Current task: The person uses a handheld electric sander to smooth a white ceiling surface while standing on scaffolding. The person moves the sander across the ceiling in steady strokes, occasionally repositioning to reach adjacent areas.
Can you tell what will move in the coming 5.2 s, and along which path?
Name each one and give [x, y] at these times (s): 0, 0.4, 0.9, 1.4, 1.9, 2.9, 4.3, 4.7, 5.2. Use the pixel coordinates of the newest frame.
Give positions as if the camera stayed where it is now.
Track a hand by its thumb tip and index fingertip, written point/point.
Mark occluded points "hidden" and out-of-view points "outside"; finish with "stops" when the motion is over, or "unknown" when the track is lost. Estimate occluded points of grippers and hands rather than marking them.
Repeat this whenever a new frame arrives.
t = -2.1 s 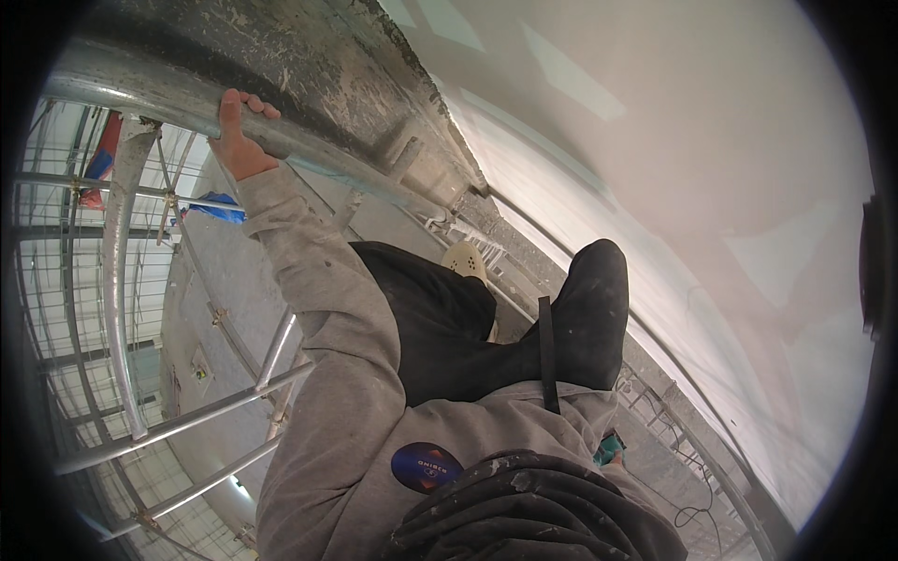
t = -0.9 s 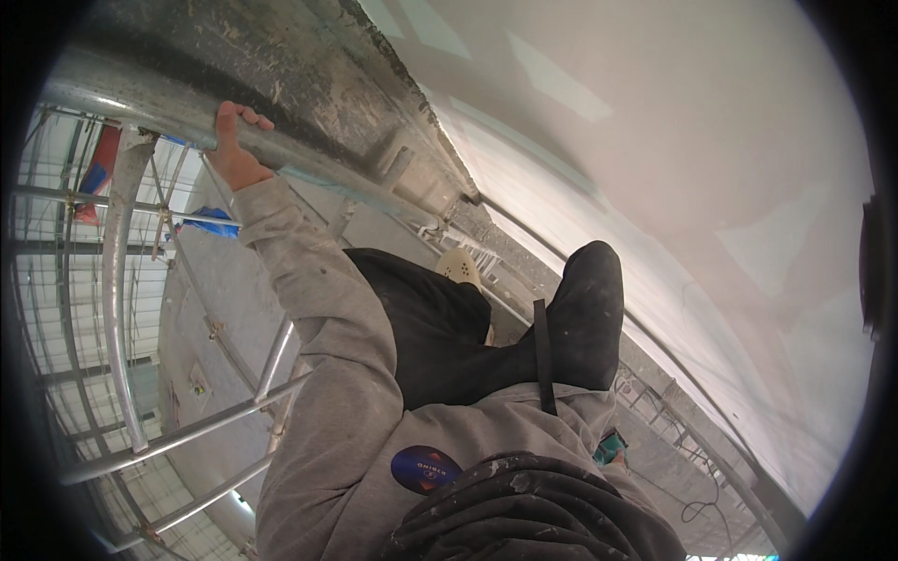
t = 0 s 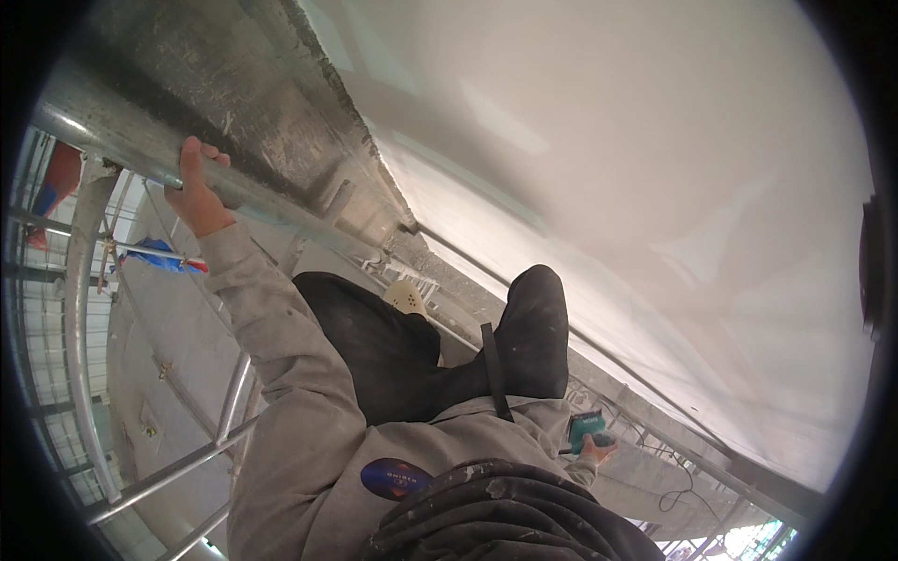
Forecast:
teal corded electric sander: [586, 431] [612, 353] [549, 245] [516, 261] [539, 275] [521, 1] outside outside outside
left hand: [193, 139]/[194, 139] [383, 215]/[308, 180] [571, 304]/[535, 240] [481, 266]/[491, 249] [526, 291]/[506, 244] [529, 37]/outside outside outside outside
right hand: [587, 436]/[616, 438] [606, 375]/[647, 355] [533, 276]/[573, 236] [531, 320]/[530, 274] [563, 287]/[571, 236] [812, 158]/[840, 157] [812, 172]/[832, 160] stops

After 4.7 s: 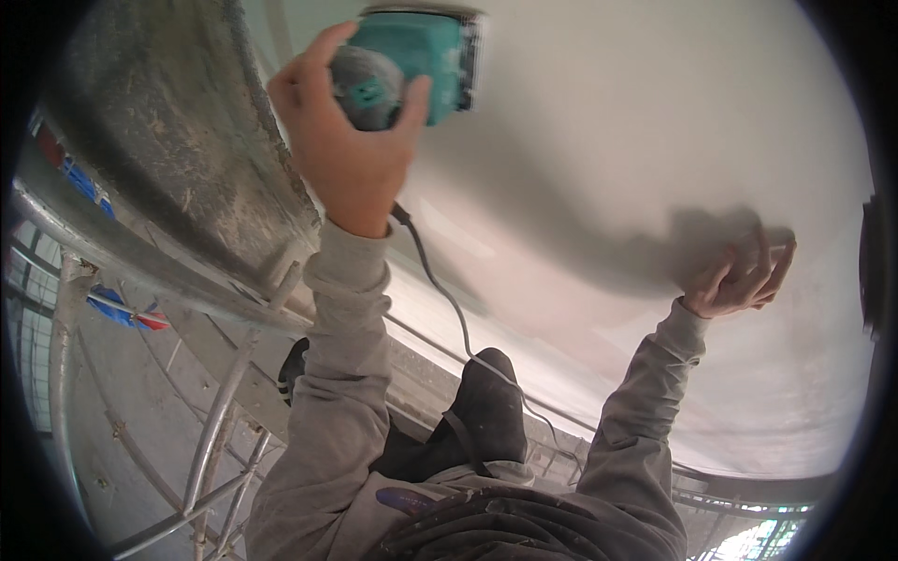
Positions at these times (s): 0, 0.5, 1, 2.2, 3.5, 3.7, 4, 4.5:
teal corded electric sander: [404, 70] [441, 89] [506, 120] [524, 108] [286, 109] [277, 120] [277, 115] [288, 144]
left hand: [413, 86]/[354, 29] [455, 110]/[401, 50] [522, 170]/[492, 84] [531, 158]/[531, 80] [283, 113]/[245, 108] [265, 120]/[239, 119] [270, 118]/[245, 114] [280, 150]/[260, 145]
right hand: [736, 243]/[759, 223] [739, 246]/[760, 227] [737, 243]/[760, 223] [763, 282]/[794, 276] [755, 284]/[790, 272] [746, 284]/[788, 269] [750, 286]/[791, 269] [754, 281]/[792, 272]

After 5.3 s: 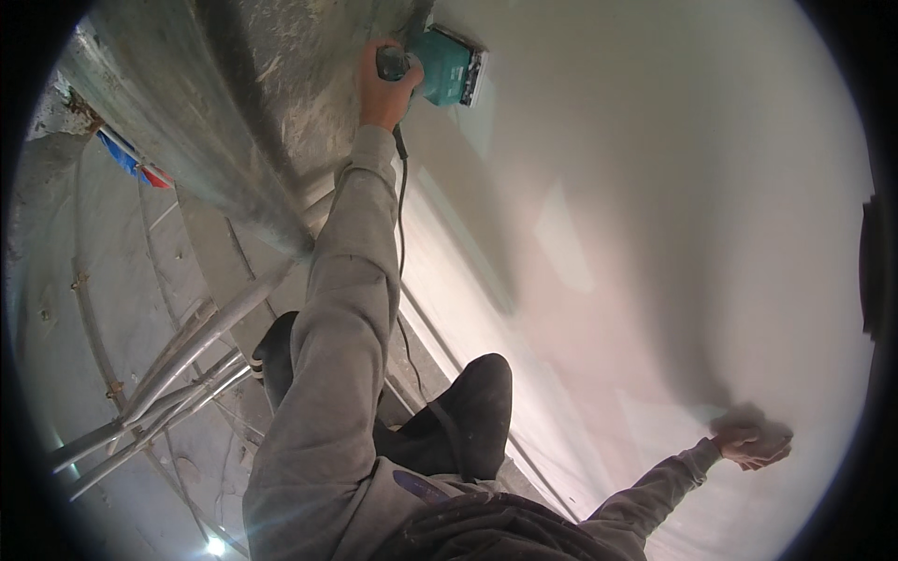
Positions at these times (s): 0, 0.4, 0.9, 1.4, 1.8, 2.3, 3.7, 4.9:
teal corded electric sander: [434, 66] [441, 49] [450, 39] [432, 43] [426, 68] [463, 51] [507, 72] [530, 66]
left hand: [421, 66]/[400, 44] [423, 50]/[407, 27] [428, 37]/[412, 12] [412, 45]/[396, 20] [411, 74]/[393, 52] [449, 59]/[430, 29] [486, 85]/[476, 48] [508, 82]/[497, 42]

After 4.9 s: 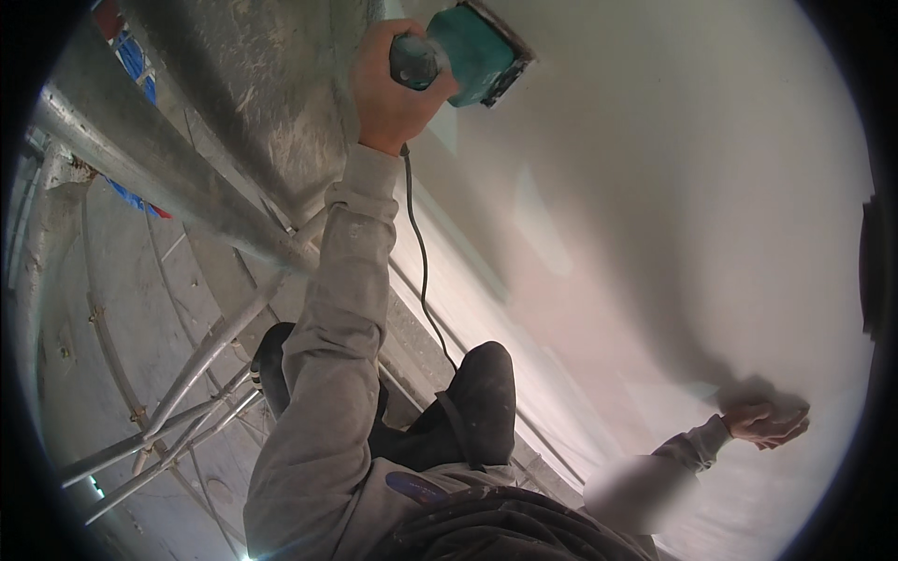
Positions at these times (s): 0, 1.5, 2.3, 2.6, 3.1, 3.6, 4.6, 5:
teal corded electric sander: [462, 56] [521, 40] [634, 250] [610, 253] [569, 187] [558, 235] [549, 274] [499, 205]
left hand: [444, 76]/[424, 41] [495, 56]/[470, 15] [635, 312]/[653, 291] [608, 305]/[621, 293] [562, 222]/[551, 186] [554, 272]/[557, 257] [542, 307]/[548, 301] [489, 239]/[480, 213]

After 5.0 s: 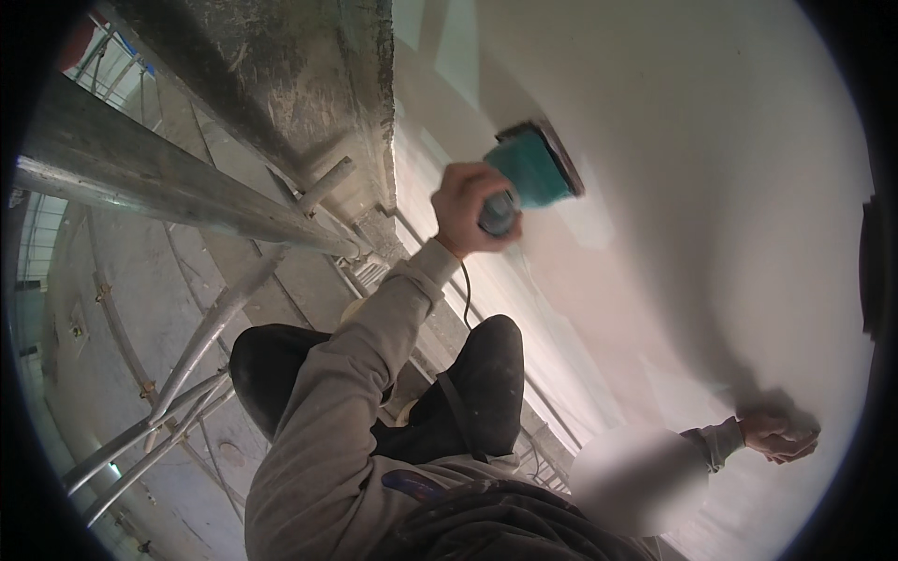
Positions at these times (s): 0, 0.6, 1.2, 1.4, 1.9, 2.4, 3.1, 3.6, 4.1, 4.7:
teal corded electric sander: [528, 174] [463, 118] [437, 99] [459, 127] [555, 228] [471, 172] [580, 271] [496, 192] [481, 171] [473, 166]
left hand: [514, 211]/[506, 182] [448, 135]/[426, 114] [416, 101]/[396, 91] [438, 140]/[418, 120] [542, 258]/[535, 234] [459, 182]/[440, 168] [575, 306]/[576, 290] [485, 208]/[465, 191] [465, 180]/[445, 167] [461, 179]/[441, 165]

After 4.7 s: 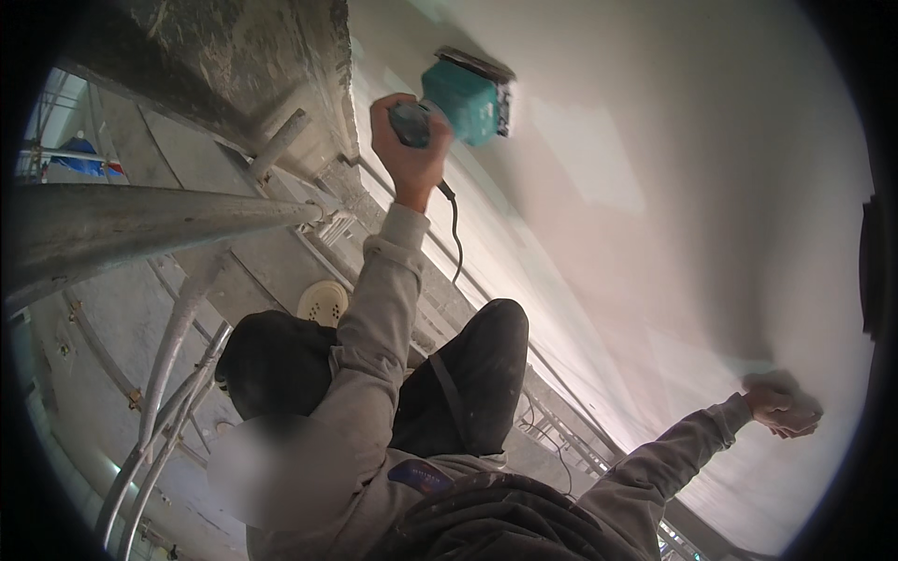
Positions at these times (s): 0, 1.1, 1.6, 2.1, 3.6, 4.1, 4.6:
teal corded electric sander: [455, 104] [398, 10] outside outside outside [349, 18] [353, 7]
left hand: [439, 121]/[414, 105] [372, 18]/[348, 4] [324, 2]/outside [320, 5]/outside outside [328, 21]/[313, 15] [333, 13]/[320, 8]

